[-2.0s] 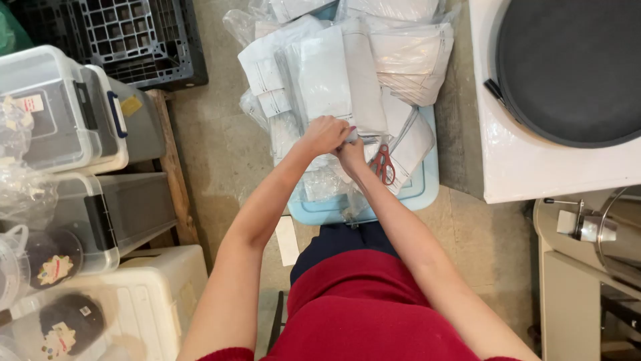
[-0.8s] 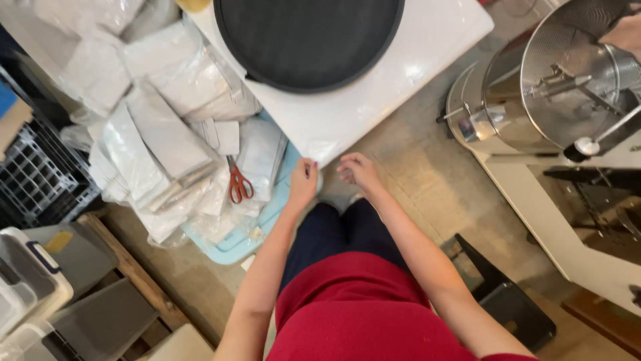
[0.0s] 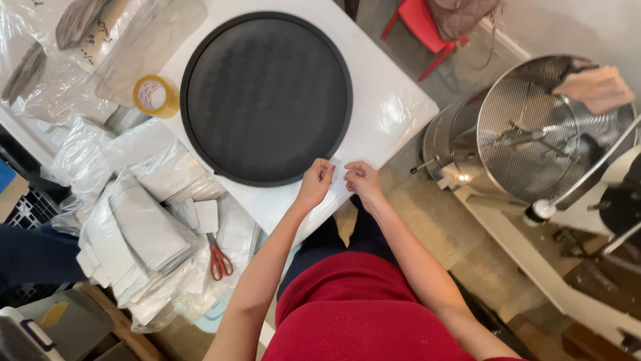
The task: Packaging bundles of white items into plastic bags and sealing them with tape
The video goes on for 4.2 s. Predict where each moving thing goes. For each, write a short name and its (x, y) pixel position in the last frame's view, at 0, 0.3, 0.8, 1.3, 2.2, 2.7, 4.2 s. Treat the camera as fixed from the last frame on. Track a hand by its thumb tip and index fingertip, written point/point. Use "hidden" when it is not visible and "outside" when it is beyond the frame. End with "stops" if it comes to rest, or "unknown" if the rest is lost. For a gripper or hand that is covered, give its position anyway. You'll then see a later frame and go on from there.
round black tray: (266, 98) (266, 98) (267, 100) (283, 91) (293, 78) stops
left hand: (332, 167)/(331, 170) (347, 148)/(349, 147) (313, 166)/(308, 168) (306, 169)/(295, 177) (296, 183)/(298, 180) (284, 191)/(286, 187) (281, 219)/(280, 216)
right hand: (346, 176)/(346, 168) (364, 149)/(361, 140) (359, 128)/(353, 111) (357, 135)/(356, 126) (341, 162)/(334, 160) (316, 179)/(309, 176) (318, 202)/(304, 204)

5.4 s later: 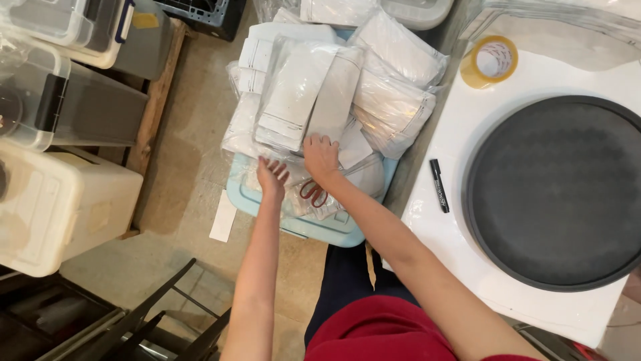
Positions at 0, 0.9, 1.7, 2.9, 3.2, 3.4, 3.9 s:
clear plastic bag of white pouches: (309, 97) (330, 159) (628, 218) (582, 246) stops
stack of flat white pouches: (556, 38) (556, 38) (556, 38) (556, 38) (536, 24) (559, 33) outside
left hand: (260, 154)/(268, 158) (307, 119)/(326, 109) outside (571, 40)/outside (536, 32)/(560, 11) (572, 31)/(582, 21) outside
right hand: (305, 146)/(310, 146) (317, 207)/(318, 203) (608, 250)/(633, 236) (615, 225)/(618, 211) (599, 229)/(599, 217) (592, 243)/(590, 233) (638, 256)/outside

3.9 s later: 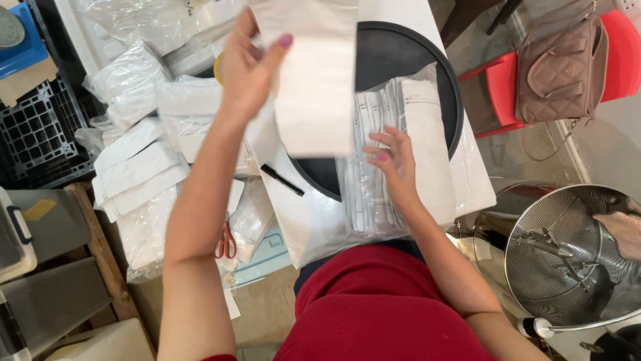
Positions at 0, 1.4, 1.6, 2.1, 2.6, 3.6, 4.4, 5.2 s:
clear plastic bag of white pouches: (396, 155) (396, 155) (396, 155) (396, 155) (393, 161) (395, 164) (388, 142) (392, 148)
stack of flat white pouches: (312, 70) (419, 261) (442, 319) (475, 276) (457, 274) (404, 248) (397, 249) (403, 256)
left hand: (291, 35)/(276, 5) (395, 275)/(404, 252) (424, 307)/(435, 296) (385, 237)/(389, 220) (379, 198)/(377, 205) (414, 248)/(387, 208) (387, 199)/(381, 187) (365, 199)/(370, 199)
right hand: (376, 156)/(386, 129) (432, 308)/(441, 311) (439, 342)/(427, 333) (484, 269)/(491, 274) (469, 265)/(457, 248) (396, 227)/(398, 227) (395, 237)/(395, 233) (397, 238)/(398, 236)

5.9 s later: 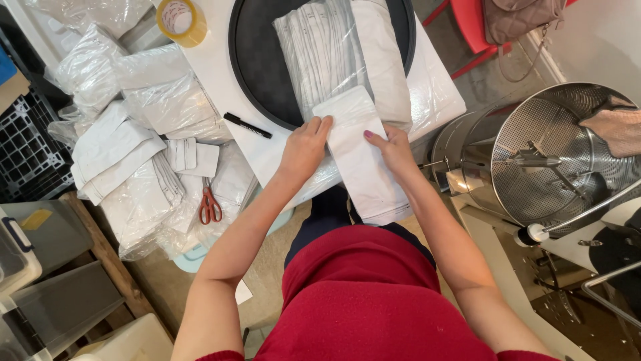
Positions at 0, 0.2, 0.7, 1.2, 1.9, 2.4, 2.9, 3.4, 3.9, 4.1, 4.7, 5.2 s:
clear plastic bag of white pouches: (343, 65) (343, 63) (341, 61) (341, 60) (343, 62) (341, 61) (342, 64) (342, 73) (321, 79) (317, 80) (322, 79) (312, 80)
stack of flat white pouches: (363, 153) (351, 149) (349, 140) (346, 135) (341, 86) (332, 60) (332, 60) (331, 58) (302, 58) (304, 61) (311, 75) (298, 62)
left hand: (317, 130)/(327, 121) (319, 132)/(328, 122) (322, 145)/(339, 134) (333, 124)/(344, 112) (347, 126)/(352, 125) (348, 133)/(359, 129) (343, 138)/(348, 132) (318, 144)/(309, 138) (340, 143)/(345, 148) (326, 149)/(333, 154) (335, 160)/(333, 164) (281, 138)/(290, 137)
right hand: (360, 131)/(361, 128) (355, 119)/(357, 118) (353, 120)/(356, 126) (352, 158)/(353, 168) (351, 137)/(357, 135) (352, 126)/(345, 134) (358, 152)/(361, 159) (417, 125)/(411, 116) (375, 125)/(373, 132) (361, 126)/(366, 121) (323, 155)/(326, 153) (304, 100)/(313, 107)

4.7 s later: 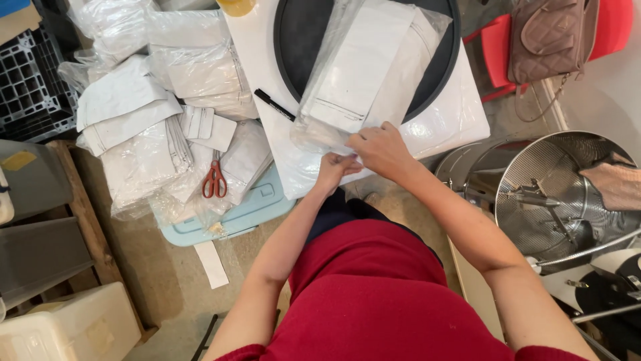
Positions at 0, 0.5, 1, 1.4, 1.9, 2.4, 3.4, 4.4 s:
clear plastic bag of white pouches: (369, 72) (363, 69) (419, 37) (388, 82) (388, 88) (386, 87) (392, 88) (394, 87)
stack of flat white pouches: (361, 65) (355, 49) (360, 69) (365, 84) (369, 95) (363, 93) (369, 97) (372, 93)
left hand: (357, 155)/(354, 160) (311, 123)/(317, 124) outside (443, 108)/(435, 111) (438, 135)/(437, 135) (431, 148)/(443, 145) (433, 143)/(442, 142) (438, 144)/(446, 141)
right hand: (354, 146)/(356, 145) (360, 84)/(364, 93) (476, 78)/(457, 54) (424, 149)/(417, 153) (431, 151)/(427, 154) (413, 152)/(417, 152) (430, 145)/(432, 149) (423, 131)/(430, 128)

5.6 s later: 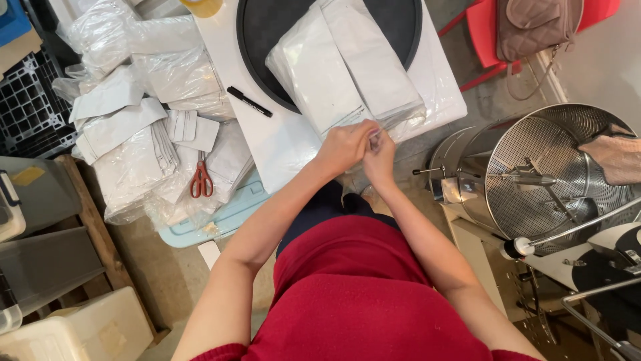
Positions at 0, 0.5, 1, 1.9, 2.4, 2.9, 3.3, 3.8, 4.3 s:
clear plastic bag of white pouches: (346, 70) (346, 71) (345, 70) (341, 72) (322, 52) (315, 58) (320, 66) (330, 67) (326, 65)
stack of flat white pouches: (320, 75) (326, 76) (324, 76) (321, 75) (298, 51) (307, 55) (307, 60) (310, 64) (306, 65)
left hand: (371, 130)/(376, 131) (379, 137)/(385, 135) (379, 143)/(387, 137) (321, 134)/(344, 136) (307, 111)/(328, 105) (289, 119)/(298, 116) (342, 134)/(343, 135) (339, 136)/(345, 139) (337, 136)/(342, 140)
right hand: (364, 134)/(364, 135) (374, 140)/(369, 142) (364, 143)/(362, 150) (370, 119)/(363, 136) (333, 79)/(329, 105) (338, 95)/(333, 114) (331, 106)/(329, 125) (338, 124)/(338, 140) (331, 125)/(329, 137)

